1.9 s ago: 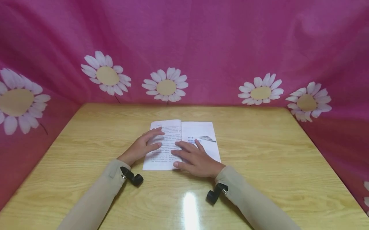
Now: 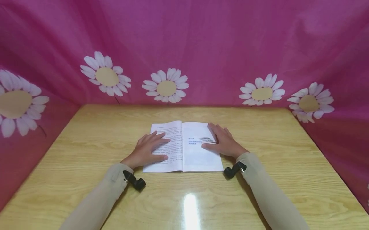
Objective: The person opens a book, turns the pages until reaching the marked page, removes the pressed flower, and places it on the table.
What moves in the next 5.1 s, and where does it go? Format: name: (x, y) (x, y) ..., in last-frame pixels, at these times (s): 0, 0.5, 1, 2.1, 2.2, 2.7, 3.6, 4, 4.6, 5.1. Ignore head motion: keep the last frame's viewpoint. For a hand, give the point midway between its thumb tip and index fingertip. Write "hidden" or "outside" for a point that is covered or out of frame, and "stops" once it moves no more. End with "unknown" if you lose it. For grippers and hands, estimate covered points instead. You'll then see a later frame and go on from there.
right hand: (207, 133) (213, 125) (215, 125) (188, 145) (186, 147) (179, 152) unknown

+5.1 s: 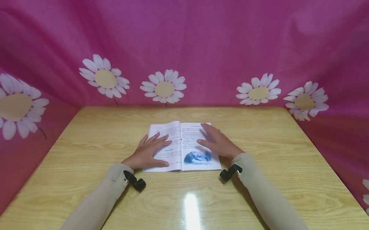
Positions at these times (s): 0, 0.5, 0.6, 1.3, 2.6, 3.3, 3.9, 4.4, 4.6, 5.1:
right hand: (201, 132) (207, 132) (207, 133) (206, 134) (213, 125) (203, 134) (185, 147) (179, 152) (178, 154) (177, 156)

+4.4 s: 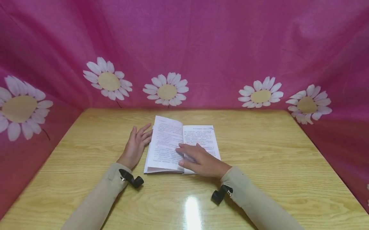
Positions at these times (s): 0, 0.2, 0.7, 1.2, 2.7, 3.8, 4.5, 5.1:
left hand: (147, 124) (146, 124) (146, 124) (166, 135) (176, 152) (176, 153) unknown

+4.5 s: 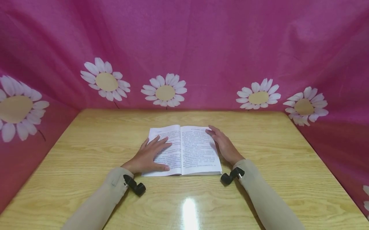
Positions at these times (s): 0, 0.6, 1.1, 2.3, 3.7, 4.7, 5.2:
right hand: (211, 129) (206, 135) (213, 129) (188, 148) (176, 158) (174, 161) (174, 160)

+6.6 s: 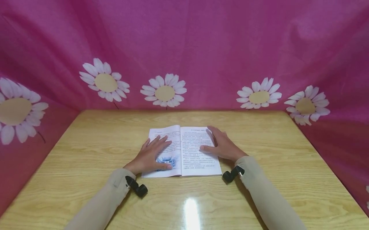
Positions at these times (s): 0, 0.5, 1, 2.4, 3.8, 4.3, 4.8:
right hand: (205, 136) (205, 137) (205, 137) (208, 133) (178, 154) (173, 159) unknown

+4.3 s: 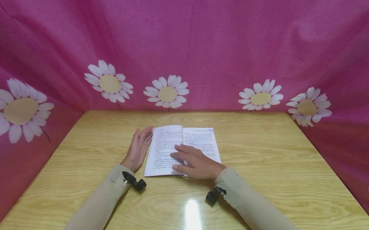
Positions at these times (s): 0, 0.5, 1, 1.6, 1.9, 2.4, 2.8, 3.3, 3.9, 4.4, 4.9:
left hand: (150, 127) (163, 130) (176, 146) (179, 150) unknown

